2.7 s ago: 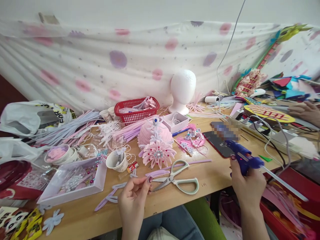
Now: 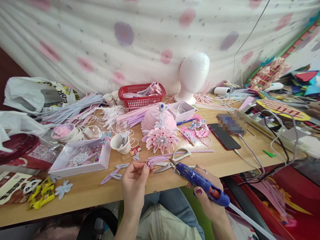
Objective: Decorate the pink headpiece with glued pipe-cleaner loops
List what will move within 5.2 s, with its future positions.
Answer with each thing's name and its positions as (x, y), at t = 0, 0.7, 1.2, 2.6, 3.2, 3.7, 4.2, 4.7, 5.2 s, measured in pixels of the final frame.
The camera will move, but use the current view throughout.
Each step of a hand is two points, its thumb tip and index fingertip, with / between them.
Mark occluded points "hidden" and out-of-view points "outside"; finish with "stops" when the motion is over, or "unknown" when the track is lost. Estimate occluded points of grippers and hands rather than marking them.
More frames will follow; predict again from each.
blue hot glue gun: (202, 183) (202, 181) (202, 179) (232, 150) stops
purple pipe-cleaner loop: (158, 159) (159, 160) (159, 161) (140, 144) (134, 125) (143, 121) (146, 125) (151, 125) (152, 129)
left hand: (148, 162)/(145, 167) (148, 161)/(144, 167) (150, 162)/(146, 167) (133, 143)/(126, 147) (123, 123)/(119, 124) (135, 120)/(135, 122) (138, 125)/(140, 125) (145, 124)/(145, 124) (144, 131)/(150, 129)
right hand: (194, 187)/(191, 191) (197, 185)/(193, 192) (197, 183)/(187, 185) (247, 166)/(257, 171) (180, 139)/(176, 130) (166, 120)/(167, 116) (167, 119)/(166, 120) stops

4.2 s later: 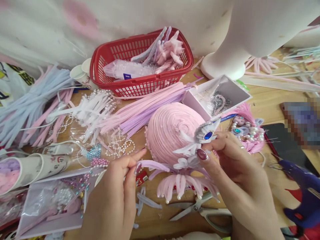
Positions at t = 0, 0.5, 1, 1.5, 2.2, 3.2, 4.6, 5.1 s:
purple pipe-cleaner loop: (154, 165) (163, 167) (165, 169) (166, 167) (172, 168) (171, 168) (161, 169) (161, 169)
left hand: (136, 170)/(140, 163) (151, 166)/(152, 159) (149, 176)/(162, 170) (150, 170)/(159, 162) (156, 165)/(166, 163) (159, 168)/(166, 162) unknown
right hand: (202, 154)/(200, 158) (204, 153)/(205, 160) (201, 154)/(201, 159) (200, 158)/(201, 158) (198, 155)/(198, 153) (199, 159)/(199, 155) stops

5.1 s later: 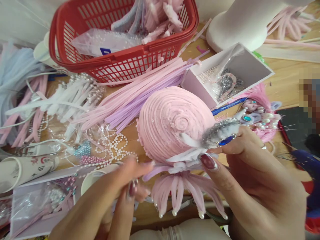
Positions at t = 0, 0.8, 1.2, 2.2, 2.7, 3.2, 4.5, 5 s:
purple pipe-cleaner loop: (158, 170) (158, 170) (158, 170) hidden hidden hidden (164, 167) (152, 164)
right hand: (201, 161)/(201, 156) (262, 212)/(264, 222) (200, 239)/(192, 232) (182, 216)/(171, 214) outside (299, 223)/(281, 199) (283, 207)/(260, 184) unknown

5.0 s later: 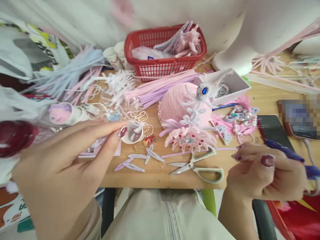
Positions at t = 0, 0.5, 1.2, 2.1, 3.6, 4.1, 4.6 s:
blue hot glue gun: (285, 152) (285, 152) (285, 152) (285, 152) (285, 152) (285, 152) (292, 163)
purple pipe-cleaner loop: (122, 165) (122, 165) (122, 165) (95, 176) (218, 174) (203, 184) (181, 175)

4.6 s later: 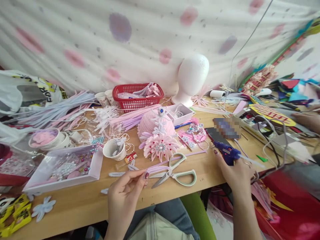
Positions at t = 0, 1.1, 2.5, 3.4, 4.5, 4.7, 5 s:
blue hot glue gun: (229, 153) (219, 188) (212, 187) (212, 187) (215, 198) stops
left hand: (146, 174)/(145, 172) (147, 167)/(145, 173) (145, 172)/(143, 178) (147, 173)/(144, 178) (153, 179)/(146, 178) stops
right hand: (215, 152)/(223, 156) (207, 190)/(202, 197) (202, 192)/(194, 195) (203, 192)/(192, 194) (206, 208)/(195, 210) (207, 212)/(195, 213) (206, 211)/(190, 207)

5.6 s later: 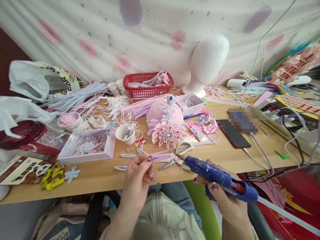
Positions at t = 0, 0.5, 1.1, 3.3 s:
blue hot glue gun: (220, 179) (225, 171) (226, 181) (236, 146)
purple pipe-cleaner loop: (162, 157) (160, 155) (164, 157) (199, 161)
left hand: (153, 157)/(147, 164) (149, 154)/(144, 160) (152, 158)/(149, 164) (177, 179)/(195, 185)
right hand: (208, 181)/(198, 184) (208, 172)/(209, 178) (212, 185)/(207, 189) (207, 174)/(192, 170)

